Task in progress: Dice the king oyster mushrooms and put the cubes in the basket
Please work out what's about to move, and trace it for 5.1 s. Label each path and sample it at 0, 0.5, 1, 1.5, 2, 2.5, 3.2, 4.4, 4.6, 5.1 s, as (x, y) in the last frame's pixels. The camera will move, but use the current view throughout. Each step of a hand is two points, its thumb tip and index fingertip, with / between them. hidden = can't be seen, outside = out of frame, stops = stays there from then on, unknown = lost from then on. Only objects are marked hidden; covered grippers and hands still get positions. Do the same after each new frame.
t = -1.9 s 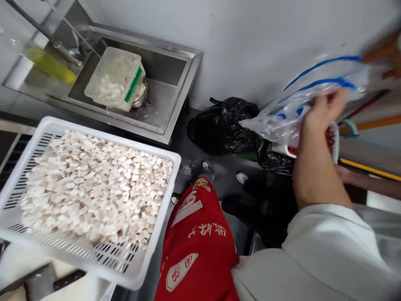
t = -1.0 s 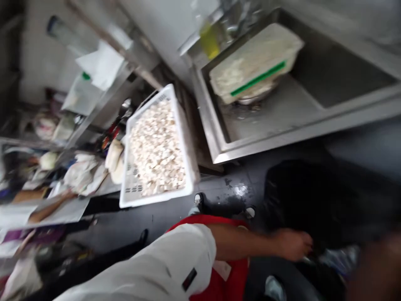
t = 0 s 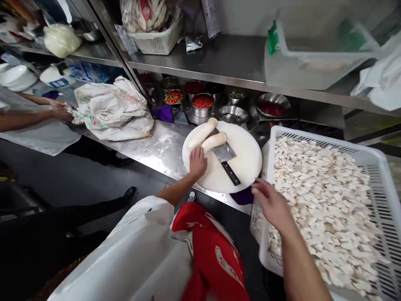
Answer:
black-handled cleaver: (226, 156) (229, 173) (236, 181) (220, 161) (216, 149) (198, 136) (201, 138) (203, 158) stops
king oyster mushroom: (202, 133) (202, 133) (208, 125) (185, 141) (187, 137) (188, 137) (187, 137) (200, 165) (202, 161) (202, 161)
king oyster mushroom: (214, 141) (222, 147) (235, 134) stops
left hand: (206, 157)/(203, 146) (212, 157)/(213, 147) (216, 133)/(212, 124) (182, 131)/(187, 133) (171, 135)/(174, 133) (180, 138)/(182, 137) (187, 145)/(188, 135) (201, 166)/(197, 165) (199, 167)/(198, 164) (197, 167)/(194, 165)
right hand: (240, 181)/(242, 174) (225, 203)/(228, 198) (230, 227)/(228, 225) (228, 196)/(224, 194) (216, 177)/(221, 173) (199, 159)/(202, 160) (204, 159)/(207, 158) (214, 183)/(213, 181) (210, 178)/(208, 176) (215, 189)/(210, 181)

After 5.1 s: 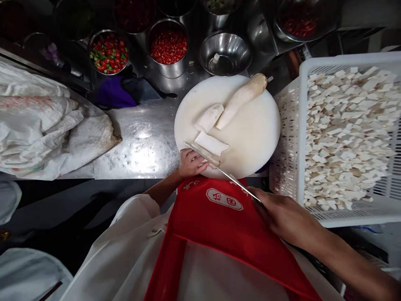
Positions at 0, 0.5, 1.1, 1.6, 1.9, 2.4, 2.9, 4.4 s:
black-handled cleaver: (214, 166) (203, 154) (217, 169) (202, 157) (193, 157) (246, 157) (223, 163) (225, 163)
king oyster mushroom: (207, 152) (207, 152) (206, 151) (206, 151) (205, 149) (208, 146) (206, 159) (218, 152)
left hand: (206, 164)/(201, 162) (207, 165)/(202, 161) (205, 164)/(200, 161) (202, 164)/(199, 161) (195, 165)/(194, 161) (195, 157)/(204, 148) (195, 171)/(202, 158) (214, 165)/(212, 158)
right hand: (255, 205)/(240, 191) (230, 182)/(224, 178) (249, 201)/(235, 189) (221, 182)/(218, 176) (217, 185)/(208, 168) (262, 202)/(253, 177) (246, 190)/(232, 180) (251, 197)/(240, 183)

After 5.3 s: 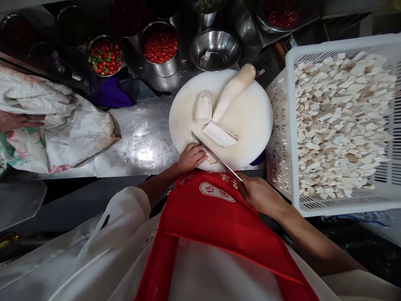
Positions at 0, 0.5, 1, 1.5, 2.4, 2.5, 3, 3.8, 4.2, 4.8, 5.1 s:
black-handled cleaver: (214, 156) (210, 146) (201, 175) (210, 167) (218, 155) (216, 155) (211, 147) (211, 150) (208, 158) (244, 144) (237, 170)
left hand: (206, 158)/(205, 155) (210, 164)/(210, 160) (224, 140)/(226, 135) (233, 132)/(237, 124) (206, 162)/(207, 153) (207, 162)/(207, 153) (206, 162)/(205, 155) (204, 162)/(204, 158) (205, 164)/(207, 161) (208, 149)/(207, 147) (212, 108)/(207, 92)
right hand: (236, 182)/(229, 178) (234, 180)/(227, 162) (234, 196)/(219, 183) (232, 189)/(218, 179) (243, 187)/(234, 176) (243, 188)/(234, 178) (232, 176)/(227, 169) (234, 181)/(228, 175) (233, 186)/(224, 177) (252, 188)/(248, 175) (261, 202)/(253, 188)

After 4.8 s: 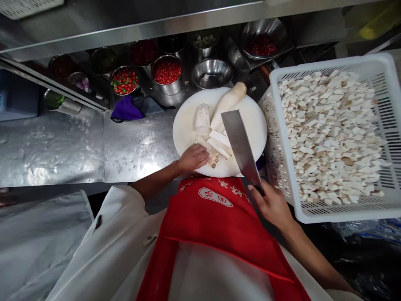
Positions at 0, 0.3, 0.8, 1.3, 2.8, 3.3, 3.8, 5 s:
black-handled cleaver: (240, 147) (236, 172) (269, 177) (250, 168) (258, 154) (261, 141) (249, 133) (254, 137)
king oyster mushroom: (214, 148) (217, 146) (212, 151) (208, 151) (223, 140) (227, 137) (227, 137) (224, 133)
king oyster mushroom: (227, 103) (227, 103) (227, 103) (227, 103) (227, 103) (228, 98) (220, 92) (217, 96)
short mushroom stem chunk: (202, 118) (205, 111) (190, 111) stops
left hand: (208, 153)/(208, 152) (210, 117)/(206, 104) (215, 161)/(231, 144) (193, 171)/(206, 160) (218, 151)/(217, 144) (223, 111)/(220, 93) (222, 106)/(219, 85) (223, 147)/(221, 122)
right hand: (250, 187)/(245, 177) (260, 203)/(251, 189) (262, 210)/(258, 204) (245, 200)/(243, 196) (254, 184)/(253, 176) (259, 171)/(258, 159) (256, 164)/(253, 149) (262, 174)/(255, 165)

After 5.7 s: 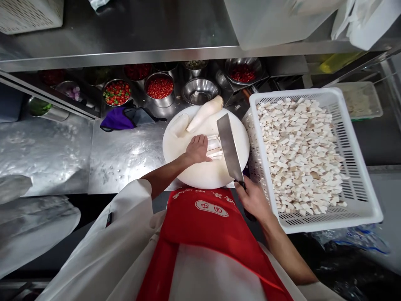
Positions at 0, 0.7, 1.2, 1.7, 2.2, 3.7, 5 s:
black-handled cleaver: (230, 148) (223, 151) (220, 149) (213, 148) (214, 155) (207, 161) (217, 152)
left hand: (211, 161)/(207, 137) (209, 161)/(203, 138) (207, 158)/(206, 144) (207, 156)/(206, 151) (204, 155)/(203, 152) (194, 155)/(195, 155) unknown
right hand: (236, 182)/(232, 179) (231, 182)/(228, 182) (226, 180)/(224, 180) (220, 175)/(218, 175) (222, 182)/(219, 182) (218, 191)/(216, 191) (216, 202)/(219, 182)

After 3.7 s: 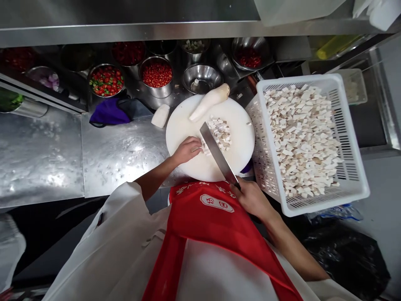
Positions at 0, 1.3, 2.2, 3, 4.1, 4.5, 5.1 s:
black-handled cleaver: (217, 154) (230, 144) (247, 142) (248, 165) (233, 168) (216, 150) (326, 142)
king oyster mushroom: (215, 137) (212, 137) (212, 137) (206, 139) (213, 142) (210, 144) (317, 127)
short mushroom stem chunk: (160, 116) hidden (183, 119) (178, 119) stops
right hand: (231, 184)/(228, 183) (233, 195)/(234, 174) (247, 174)/(245, 157) (269, 205)/(255, 185) (231, 196)/(228, 196) (208, 172)/(210, 174) (309, 170)/(307, 169)

